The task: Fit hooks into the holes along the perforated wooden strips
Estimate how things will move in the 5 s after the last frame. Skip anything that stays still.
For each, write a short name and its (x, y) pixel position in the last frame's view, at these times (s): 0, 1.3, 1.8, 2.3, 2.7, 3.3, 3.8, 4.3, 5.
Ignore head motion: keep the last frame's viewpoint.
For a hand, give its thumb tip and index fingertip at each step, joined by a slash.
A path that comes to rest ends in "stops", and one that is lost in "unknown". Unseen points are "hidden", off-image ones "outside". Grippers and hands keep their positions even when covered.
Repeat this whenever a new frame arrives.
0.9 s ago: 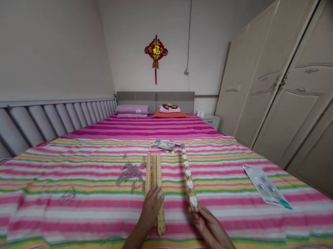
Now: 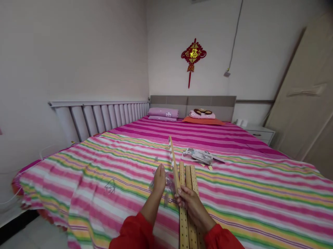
perforated wooden strip: (175, 169) (179, 187) (189, 198) (199, 209) (208, 219) (207, 219) (209, 220) stops
right hand: (176, 189)/(175, 189) (197, 233)/(189, 223) unknown

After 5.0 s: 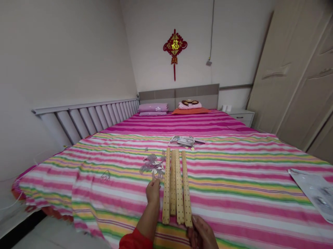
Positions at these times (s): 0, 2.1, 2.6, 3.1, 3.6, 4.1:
perforated wooden strip: (186, 185) hidden (192, 183) stops
left hand: (159, 179)/(160, 183) (184, 227)/(181, 197) (180, 217)/(182, 197) (185, 221)/(189, 201) (191, 228)/(187, 195) (189, 229)/(190, 196)

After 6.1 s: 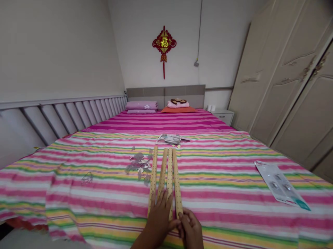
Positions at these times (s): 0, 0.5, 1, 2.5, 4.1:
left hand: (178, 221)/(173, 194) (160, 190)/(161, 181) (173, 230)/(175, 200) (142, 180)/(142, 179) (159, 179)/(157, 178)
right hand: (180, 212)/(179, 211) (184, 214)/(183, 210) (183, 214)/(185, 203) unknown

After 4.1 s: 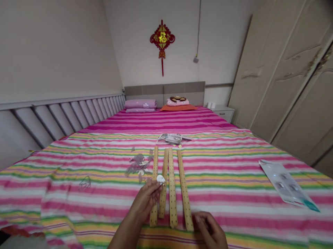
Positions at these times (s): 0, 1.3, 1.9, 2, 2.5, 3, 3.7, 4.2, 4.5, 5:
small white hook: (161, 180) (191, 221) (192, 236) (193, 236) (192, 225) (192, 218) (189, 218) (190, 218) (191, 218) (191, 222)
left hand: (161, 184)/(158, 182) (190, 223)/(185, 225) (186, 238)/(189, 239) (188, 233)/(191, 232) (193, 212)/(192, 210) (188, 204)/(189, 205) (185, 221)/(192, 222) (188, 215)/(193, 219) (189, 215)/(194, 219) (188, 211)/(194, 221)
right hand: (198, 219)/(196, 220) (195, 209)/(190, 207) (194, 234)/(187, 231) (194, 233)/(189, 231) (194, 233)/(190, 219) (192, 220)/(195, 228) (191, 223)/(189, 229) (191, 220)/(191, 231) (190, 220)/(191, 231) (195, 213)/(196, 219)

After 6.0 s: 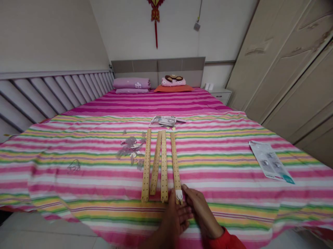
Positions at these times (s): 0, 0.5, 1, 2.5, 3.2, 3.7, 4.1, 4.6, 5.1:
small white hook: hidden hidden hidden (162, 168) (167, 174) (172, 178) (170, 180) (174, 181) (173, 183)
left hand: (173, 188)/(187, 203) (139, 167)/(137, 167) (137, 157)/(141, 157) (159, 171)/(159, 170) (121, 157)/(120, 157) (145, 162)/(146, 160) (172, 187)/(167, 174) (174, 181)/(171, 180) (175, 183)/(172, 181)
right hand: (184, 184)/(189, 199) (186, 185)/(183, 189) (188, 186)/(185, 189) (164, 173)/(165, 164) (168, 174)/(167, 171) (173, 175)/(173, 173) (175, 183)/(170, 178) (179, 182)/(178, 180) (177, 191)/(173, 189)

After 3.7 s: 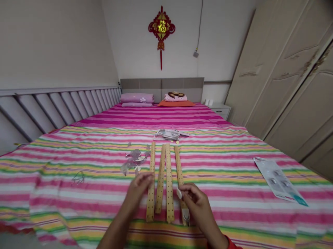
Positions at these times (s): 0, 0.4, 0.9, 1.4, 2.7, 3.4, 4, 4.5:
left hand: (152, 176)/(152, 174) (180, 204)/(173, 189) (182, 197)/(178, 196) (182, 199)/(179, 197) (175, 201)/(182, 198) (175, 204)/(182, 196) (176, 204)/(183, 198) (176, 202)/(183, 192)
right hand: (180, 191)/(180, 188) (183, 199)/(178, 193) (187, 198)/(186, 196) (186, 207)/(182, 206) (186, 191)/(186, 192) (186, 190)/(187, 193) (184, 190)/(187, 193) (187, 192)/(187, 192)

